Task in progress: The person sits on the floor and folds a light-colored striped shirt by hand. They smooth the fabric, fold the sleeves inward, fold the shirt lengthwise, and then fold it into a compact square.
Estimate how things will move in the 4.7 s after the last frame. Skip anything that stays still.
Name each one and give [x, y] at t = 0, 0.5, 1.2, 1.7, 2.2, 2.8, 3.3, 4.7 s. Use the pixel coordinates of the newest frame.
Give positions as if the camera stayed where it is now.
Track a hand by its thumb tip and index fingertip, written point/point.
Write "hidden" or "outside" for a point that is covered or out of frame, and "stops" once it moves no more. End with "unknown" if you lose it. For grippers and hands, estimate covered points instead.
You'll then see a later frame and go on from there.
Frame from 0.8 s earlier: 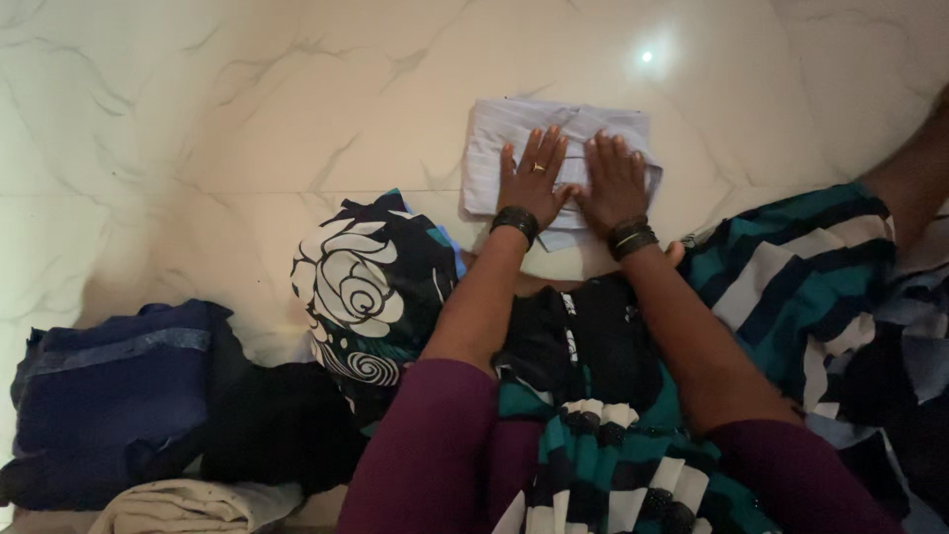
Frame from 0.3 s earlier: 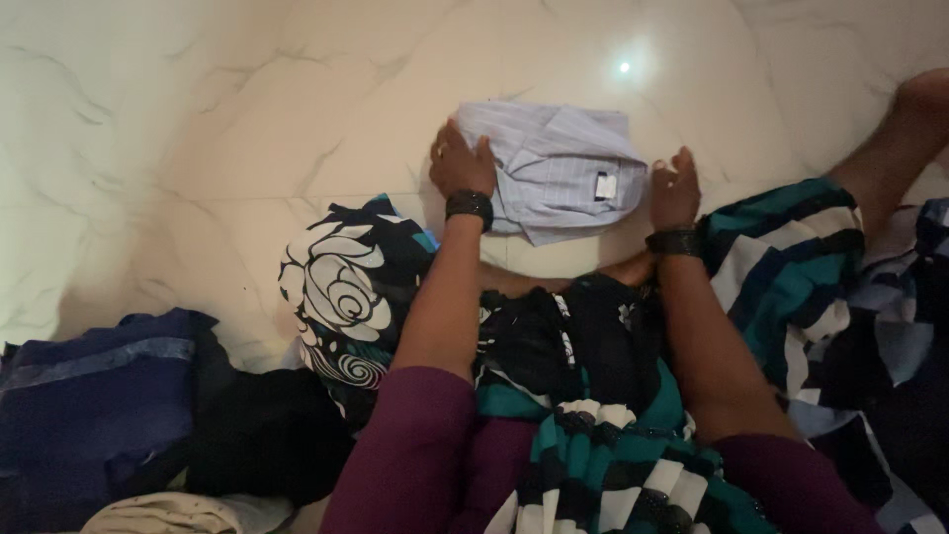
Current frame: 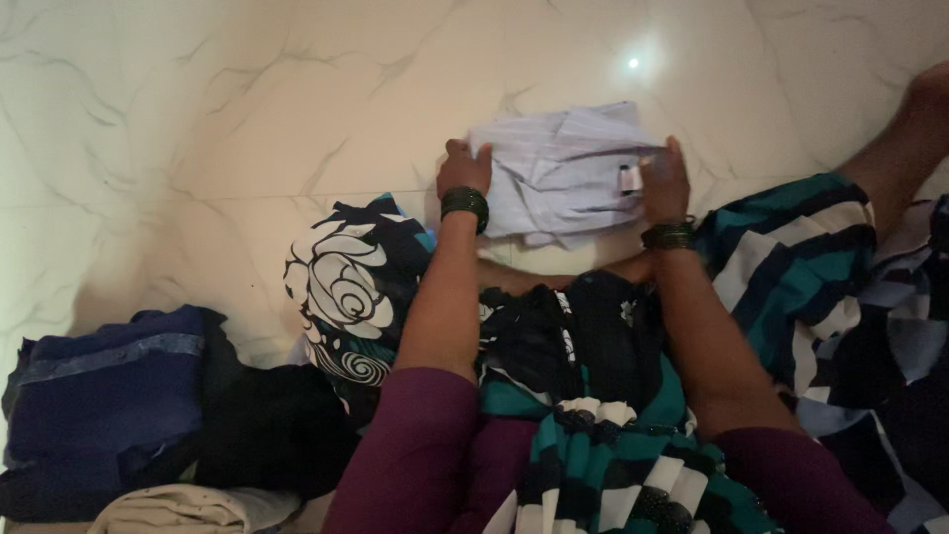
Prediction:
light lavender striped shirt: [564, 172] [584, 182] [601, 154] [575, 182] [580, 181] [576, 186] [570, 181] [557, 172]
left hand: [488, 145]/[461, 148] [584, 146]/[560, 100] [559, 142]/[548, 114] [535, 179]/[516, 172] [580, 179]/[581, 133] [567, 189]/[559, 141] [566, 194]/[573, 147] [568, 194]/[546, 140]
right hand: [648, 161]/[675, 138] [639, 238]/[655, 220] [640, 179]/[635, 160] [611, 194]/[622, 186] [579, 180]/[606, 131] [598, 176]/[630, 146] [566, 200]/[580, 153] [575, 161]/[599, 120]

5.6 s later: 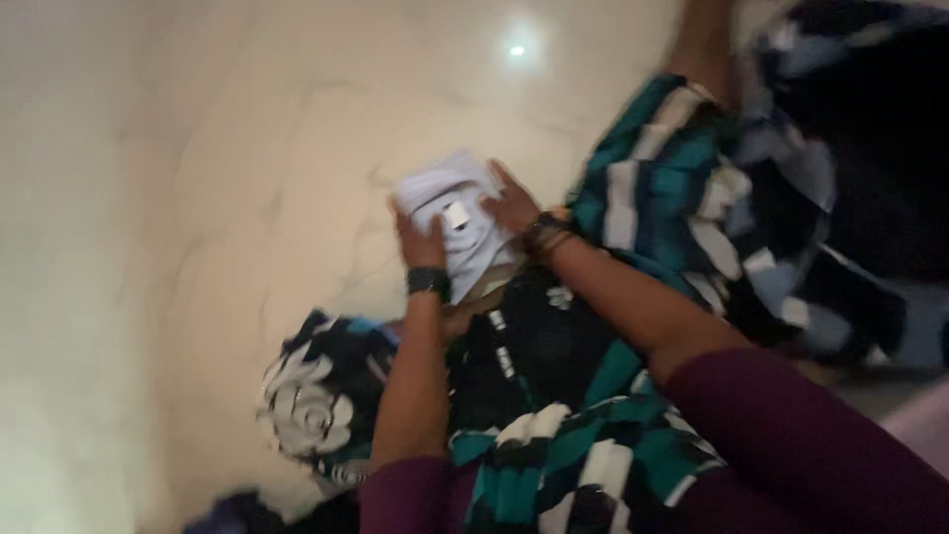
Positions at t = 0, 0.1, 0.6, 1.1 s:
light lavender striped shirt: [458, 223] [456, 213] [555, 153] [885, 217]
left hand: [438, 216]/[389, 197] [437, 206]/[388, 185] [536, 156]/[525, 98] [875, 209]/[929, 152]
right hand: [480, 200]/[493, 160] [480, 189]/[491, 148] [600, 145]/[601, 114] outside

